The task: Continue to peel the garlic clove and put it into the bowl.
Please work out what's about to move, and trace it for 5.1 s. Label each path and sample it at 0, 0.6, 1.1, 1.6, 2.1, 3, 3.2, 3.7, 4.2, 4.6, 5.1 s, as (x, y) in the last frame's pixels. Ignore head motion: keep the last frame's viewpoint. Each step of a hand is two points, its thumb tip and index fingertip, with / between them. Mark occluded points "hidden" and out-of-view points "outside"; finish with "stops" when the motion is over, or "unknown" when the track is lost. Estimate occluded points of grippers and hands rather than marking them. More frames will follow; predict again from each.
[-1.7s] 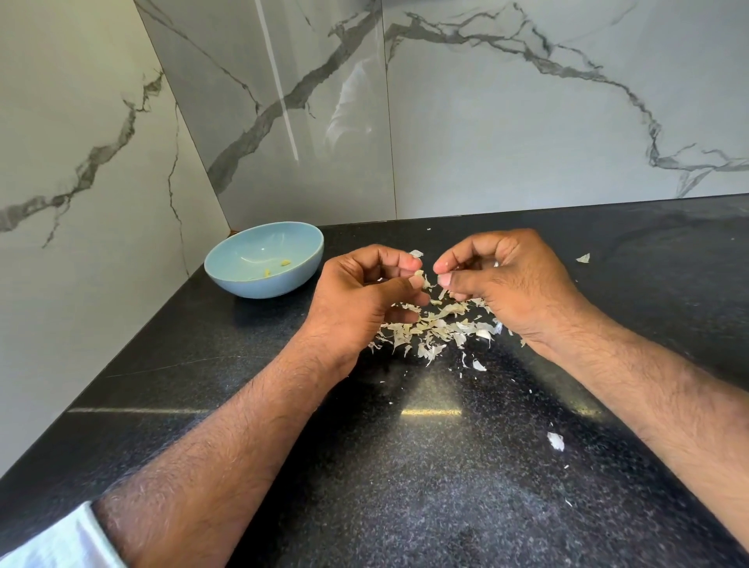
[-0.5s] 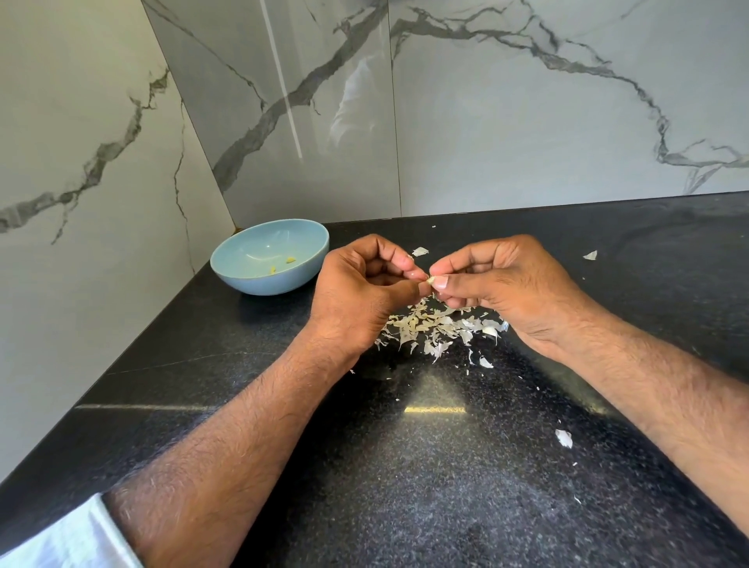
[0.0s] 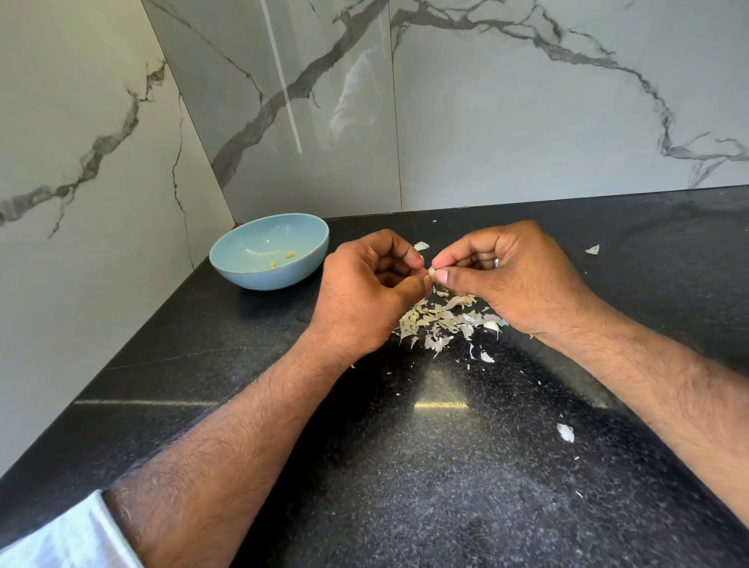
small garlic clove: (432, 273) (431, 278) (431, 277) (429, 270) (430, 271) (436, 264) (430, 271) (415, 261) (423, 280) (432, 271) hidden
left hand: (429, 281)/(414, 269) (420, 282)/(392, 253) (429, 284)/(398, 250) (424, 280)/(389, 254) (421, 282)/(384, 256) (414, 266)/(410, 249) (429, 282)/(428, 262) (417, 278)/(407, 265) (423, 288)/(413, 275) (419, 284)/(395, 275) (328, 225)/(304, 243)
right hand: (437, 276)/(438, 263) (437, 280)/(436, 269) (439, 282)/(438, 266) (435, 276)/(436, 262) (442, 272)/(433, 261) (451, 272)/(433, 265) (444, 282)/(434, 273) (452, 248)/(445, 296) (429, 285)/(427, 279) (436, 282)/(434, 277) (408, 271)/(400, 265)

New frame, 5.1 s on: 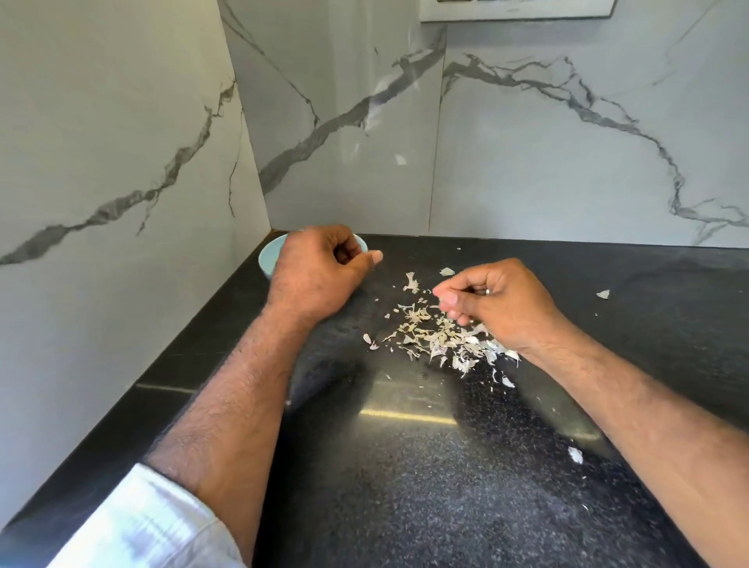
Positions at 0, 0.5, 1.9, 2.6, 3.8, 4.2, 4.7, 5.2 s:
small garlic clove: hidden hidden hidden (502, 278) (446, 288) (444, 289) (451, 307) hidden
left hand: (379, 250)/(356, 263) (282, 222)/(274, 248) (451, 300)/(445, 248) (437, 297)/(429, 267) (445, 295)/(438, 291) (438, 293)/(436, 290) (432, 289)/(421, 289) (411, 278)/(393, 286)
right hand: (445, 298)/(438, 292) (334, 234)/(332, 230) (484, 312)/(475, 306) (496, 289)/(491, 275) (481, 305)/(475, 293) (469, 306)/(460, 280) (456, 309)/(446, 296) (420, 366)/(420, 373)

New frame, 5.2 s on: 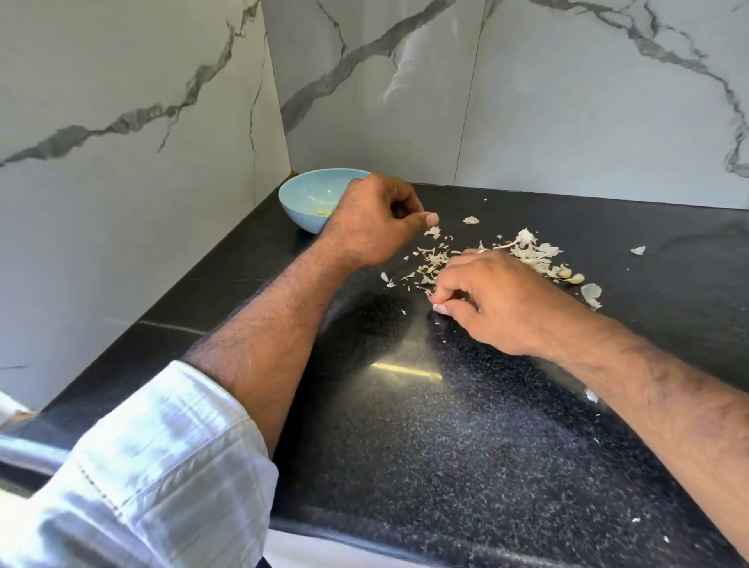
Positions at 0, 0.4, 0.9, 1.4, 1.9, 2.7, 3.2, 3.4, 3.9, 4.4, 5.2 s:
small garlic clove: hidden hidden hidden (469, 255) (473, 240) (466, 240) (481, 228) (481, 222) (472, 235) (472, 247) (492, 241)
left hand: (435, 215)/(415, 223) (422, 225)/(410, 234) (425, 226)/(412, 235) (429, 226)/(419, 235) (458, 242)/(452, 242) (430, 214)/(424, 222) (436, 226)/(431, 232) (456, 233)/(453, 238) (462, 238)/(462, 238) (458, 246)/(459, 252) (441, 245)/(446, 242)
right hand: (437, 304)/(437, 310) (444, 315)/(447, 324) (460, 307)/(449, 313) (480, 262)/(471, 240) (484, 252)/(475, 235) (471, 238)/(474, 234) (489, 246)/(485, 231) (491, 238)/(487, 226) (481, 240)/(483, 234) (477, 250)/(480, 244) (496, 258)/(484, 245)

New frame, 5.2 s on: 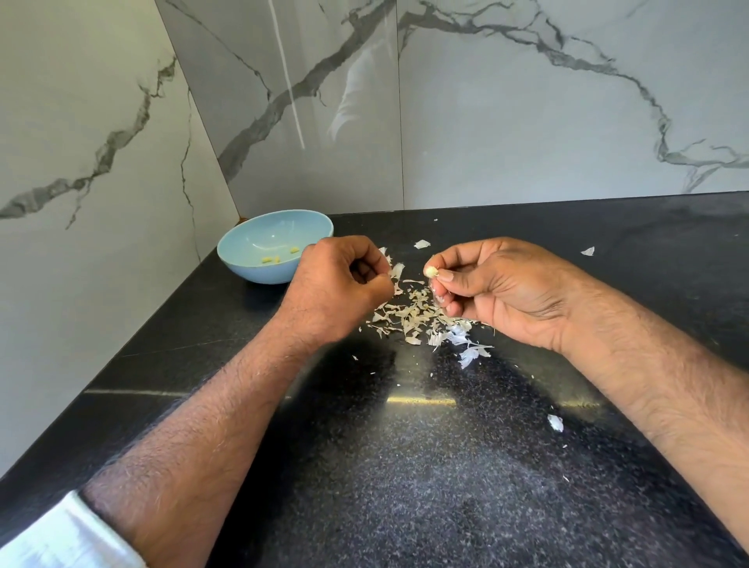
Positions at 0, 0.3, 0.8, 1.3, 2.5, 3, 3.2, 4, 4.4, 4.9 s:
small garlic clove: (431, 272) (425, 255) (414, 259) (417, 266) (417, 267) (411, 271) (415, 275) (420, 278) (417, 280) (427, 267)
left hand: (384, 281)/(387, 278) (406, 277)/(397, 258) (410, 272)/(410, 267) (414, 275)/(412, 275) (416, 284)/(418, 290) (410, 283)/(410, 293) (412, 288)/(418, 295) (412, 300)/(415, 307) (410, 296)/(411, 302) (406, 298)/(405, 307)
right hand: (438, 289)/(424, 277) (440, 270)/(439, 253) (431, 269)/(433, 258) (428, 265)/(423, 271) (428, 269)/(425, 280) (436, 271)/(428, 254) (420, 276)/(411, 262) (426, 267)/(416, 274) (430, 276)/(413, 277) (439, 275)/(423, 271)

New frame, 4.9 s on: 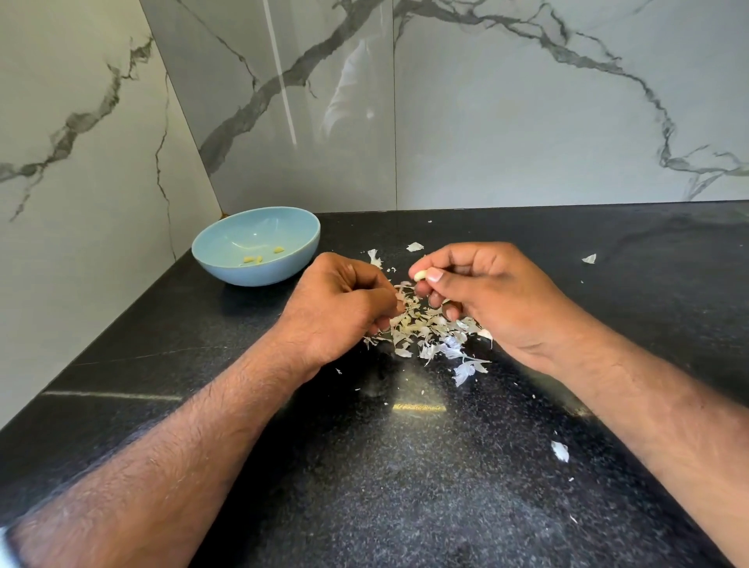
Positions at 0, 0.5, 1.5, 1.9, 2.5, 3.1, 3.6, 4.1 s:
small garlic clove: (420, 275) (419, 284) (147, 314) (147, 314) hidden hidden hidden hidden
left hand: (396, 306)/(395, 316) (379, 314)/(353, 300) (177, 209)/(180, 221) (175, 201)/(180, 224) (140, 219)/(155, 241) (212, 210)/(220, 234) (299, 231)/(298, 227) (409, 249)/(406, 252)
right hand: (432, 282)/(416, 276) (430, 285)/(421, 275) (295, 213)/(287, 208) (252, 272)/(250, 261) (229, 293)/(225, 291) (274, 218)/(264, 216) (409, 223)/(406, 215) (543, 279)/(525, 284)

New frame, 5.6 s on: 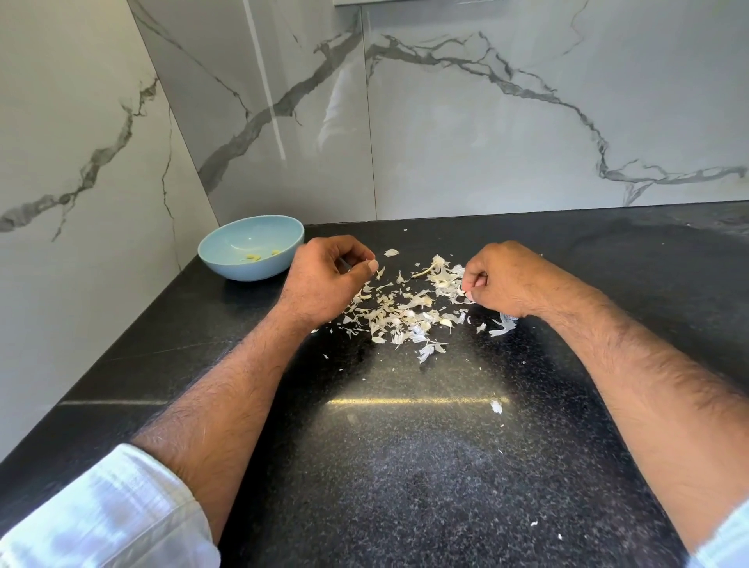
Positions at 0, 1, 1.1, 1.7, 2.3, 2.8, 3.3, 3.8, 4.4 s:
small garlic clove: hidden hidden hidden hidden hidden hidden hidden (371, 307) (358, 341)
left hand: (373, 260)/(371, 260) (371, 260)/(371, 261) (373, 260)/(372, 261) (344, 262)/(344, 265) (327, 260)/(324, 267) (330, 261)/(327, 269) (335, 266)/(333, 273) (348, 270)/(344, 275) (342, 269)/(338, 274)
right hand: (478, 290)/(464, 292) (469, 289)/(452, 287) (471, 293)/(457, 292) (376, 309)/(371, 306) (366, 342)/(365, 350) (359, 339)/(362, 349) (361, 342)/(358, 351) (381, 315)/(370, 306) (365, 339)/(358, 338)

